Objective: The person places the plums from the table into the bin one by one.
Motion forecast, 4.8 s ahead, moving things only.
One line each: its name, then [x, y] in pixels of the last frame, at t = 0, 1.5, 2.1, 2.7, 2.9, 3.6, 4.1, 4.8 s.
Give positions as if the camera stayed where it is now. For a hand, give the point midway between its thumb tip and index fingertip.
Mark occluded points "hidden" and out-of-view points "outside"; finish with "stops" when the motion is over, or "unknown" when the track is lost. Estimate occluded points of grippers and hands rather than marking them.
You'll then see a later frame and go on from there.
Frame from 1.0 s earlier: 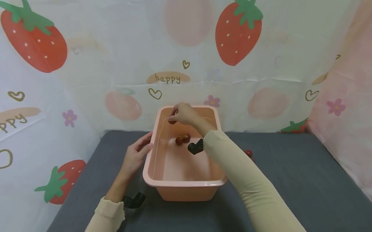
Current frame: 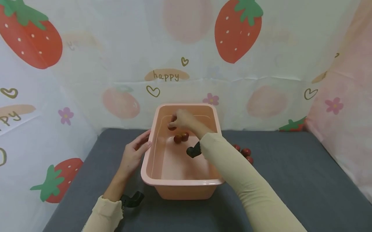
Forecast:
red-yellow plum: [172, 126] [167, 157] stops
right hand: [169, 126] [162, 115] [192, 109] [234, 133] [238, 146] [236, 169] [232, 175] [231, 177]

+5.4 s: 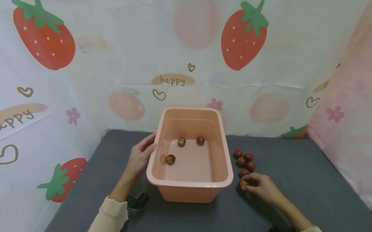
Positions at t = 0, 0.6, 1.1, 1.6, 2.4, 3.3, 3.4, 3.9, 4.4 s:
red-yellow plum: [244, 185] [248, 172] [253, 160] [254, 158] [258, 143] [246, 125] [244, 124] [227, 118] [212, 114]
right hand: [235, 179] [240, 165] [244, 155] [246, 155] [251, 139] [238, 124] [236, 122] [221, 117] [205, 113]

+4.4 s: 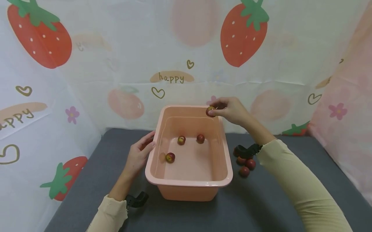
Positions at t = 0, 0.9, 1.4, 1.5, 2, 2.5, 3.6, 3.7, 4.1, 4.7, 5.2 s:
red-yellow plum: [211, 112] [192, 112] [192, 119] [192, 121] [194, 124] [194, 124] [176, 148] stops
right hand: [205, 111] [185, 113] [185, 120] [184, 121] [187, 125] [187, 125] [186, 119] [188, 118] [197, 114] [228, 127] [237, 148]

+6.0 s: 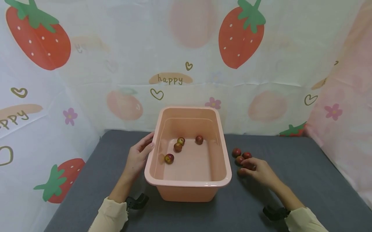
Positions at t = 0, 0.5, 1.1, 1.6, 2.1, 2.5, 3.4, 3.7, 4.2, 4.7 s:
red-yellow plum: [242, 173] [240, 175] [241, 176] [243, 170] [245, 162] [249, 147] [243, 129] [247, 117] [233, 112] [224, 107]
right hand: [236, 164] [232, 169] [234, 171] [235, 164] [237, 156] [242, 143] [237, 126] [239, 116] [226, 111] [217, 106]

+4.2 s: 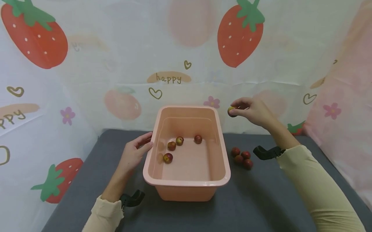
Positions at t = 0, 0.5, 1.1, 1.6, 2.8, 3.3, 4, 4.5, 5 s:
red-yellow plum: [232, 111] [223, 106] [212, 105] [201, 108] [188, 118] [188, 123] [190, 127] [188, 143] [188, 143]
right hand: [225, 111] [216, 105] [204, 104] [194, 107] [182, 117] [182, 123] [185, 127] [185, 126] [182, 120]

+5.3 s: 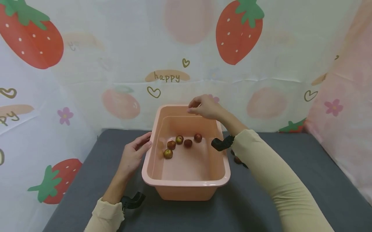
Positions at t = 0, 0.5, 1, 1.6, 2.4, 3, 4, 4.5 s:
dark red plum: [248, 163] [248, 163] [248, 163] [248, 163] [247, 163] [247, 164] [250, 147] [251, 132]
right hand: [186, 111] [213, 114] [236, 128] [241, 146] [240, 158] [239, 159] [243, 142] [243, 129]

